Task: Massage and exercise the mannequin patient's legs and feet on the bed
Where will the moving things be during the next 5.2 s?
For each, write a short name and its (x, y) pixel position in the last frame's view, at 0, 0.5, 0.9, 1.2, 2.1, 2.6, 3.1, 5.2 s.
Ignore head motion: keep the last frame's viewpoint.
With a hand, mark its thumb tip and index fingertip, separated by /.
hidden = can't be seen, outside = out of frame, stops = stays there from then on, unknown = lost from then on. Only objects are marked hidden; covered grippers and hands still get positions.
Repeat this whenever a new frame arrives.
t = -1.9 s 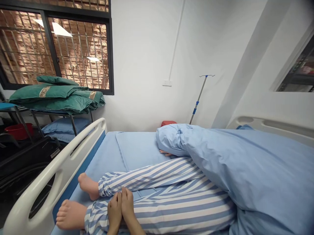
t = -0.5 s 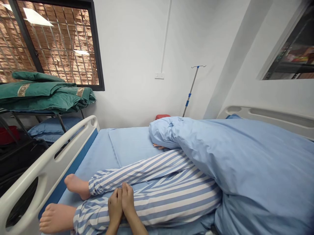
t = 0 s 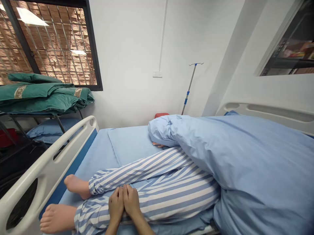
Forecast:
left hand: (122, 188)/(124, 193) (127, 180)/(127, 189) (130, 185)/(132, 191) (130, 186)/(132, 192) (139, 175)/(138, 184) (138, 187)/(140, 190) (139, 185)/(141, 191) unknown
right hand: (125, 185)/(123, 193) (133, 181)/(129, 191) (82, 198)/(86, 211) (135, 175)/(134, 185) (140, 180)/(134, 187) (140, 179)/(135, 186) (142, 182)/(140, 189) (158, 176)/(157, 185)

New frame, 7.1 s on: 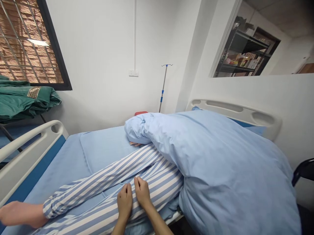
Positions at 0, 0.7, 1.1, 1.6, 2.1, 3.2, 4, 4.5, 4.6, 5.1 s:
left hand: (129, 184)/(131, 192) (138, 180)/(140, 184) (138, 181)/(140, 187) (140, 180)/(141, 187) (144, 174)/(147, 179) (144, 167)/(147, 178) (152, 172)/(152, 171) (157, 163)/(159, 172) (158, 158)/(160, 168) (161, 168)/(164, 174)
right hand: (135, 176)/(135, 185) (140, 175)/(140, 183) (139, 171)/(138, 180) (143, 173)/(141, 182) (147, 170)/(146, 178) (153, 167)/(154, 176) (154, 164)/(153, 171) (160, 164)/(159, 172) (162, 163)/(160, 171) (164, 162)/(164, 170)

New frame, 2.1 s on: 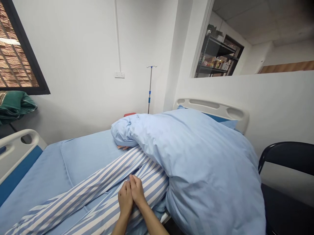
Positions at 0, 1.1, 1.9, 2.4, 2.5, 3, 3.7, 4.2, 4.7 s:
left hand: (128, 179)/(132, 184) (128, 172)/(131, 183) (137, 176)/(138, 175) (141, 166)/(144, 175) (142, 161)/(144, 171) (146, 171)/(150, 177) (146, 174)/(150, 181) outside outside
right hand: (131, 175)/(131, 184) (138, 170)/(139, 180) (138, 167)/(138, 175) (145, 166)/(144, 175) (146, 165)/(145, 173) (148, 164)/(149, 172) (151, 164)/(150, 167) stops

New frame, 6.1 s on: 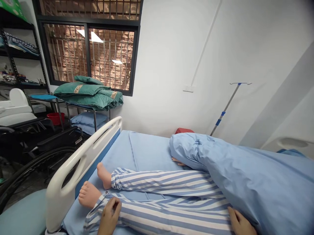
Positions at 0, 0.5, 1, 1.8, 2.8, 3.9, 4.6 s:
left hand: (120, 202)/(120, 208) (119, 195)/(120, 198) (117, 192)/(119, 192) (121, 188)/(122, 191) (126, 183)/(125, 191) (127, 188)/(128, 194) (132, 188)/(133, 191)
right hand: (229, 209)/(226, 214) (212, 205)/(217, 216) (120, 188)/(120, 199) (121, 185)/(117, 193) (127, 184)/(122, 192) (130, 187)/(125, 194) (133, 185)/(130, 194)

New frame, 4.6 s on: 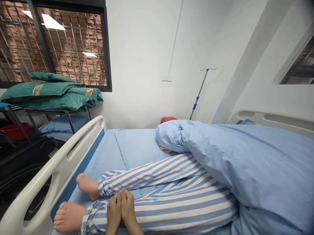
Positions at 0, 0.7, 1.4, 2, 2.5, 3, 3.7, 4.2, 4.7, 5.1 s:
left hand: (122, 192)/(123, 194) (121, 192)/(123, 199) (127, 188)/(128, 193) (128, 192)/(130, 198) (132, 192)/(132, 200) (139, 190)/(139, 195) (139, 192)/(140, 199) (144, 190)/(145, 198) (148, 189)/(149, 195) (148, 191)/(149, 199)
right hand: (122, 189)/(120, 199) (123, 192)/(120, 201) (129, 187)/(125, 197) (131, 186)/(128, 197) (135, 189)/(131, 199) (140, 186)/(137, 195) (143, 188)/(139, 197) (148, 187)/(144, 195) (151, 185)/(147, 193) (152, 184)/(149, 194)

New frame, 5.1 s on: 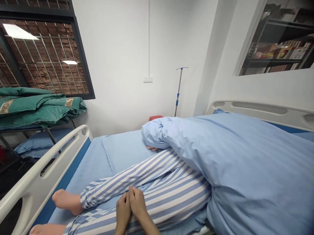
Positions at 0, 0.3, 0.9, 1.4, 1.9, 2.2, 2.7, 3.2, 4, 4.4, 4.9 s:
left hand: (129, 193)/(131, 201) (129, 194)/(129, 203) (134, 183)/(131, 194) (134, 192)/(137, 196) (137, 192)/(138, 199) (140, 190)/(140, 199) (144, 188)/(146, 196) (145, 191)/(146, 199) (151, 185)/(153, 193) (151, 187)/(153, 194) (152, 188)/(154, 195)
right hand: (130, 185)/(129, 197) (131, 190)/(129, 199) (136, 188)/(133, 198) (136, 186)/(134, 197) (139, 187)/(139, 196) (143, 187)/(141, 196) (146, 184)/(144, 194) (148, 181)/(147, 191) (153, 183)/(152, 192) (153, 181)/(153, 191) (156, 184)/(155, 192)

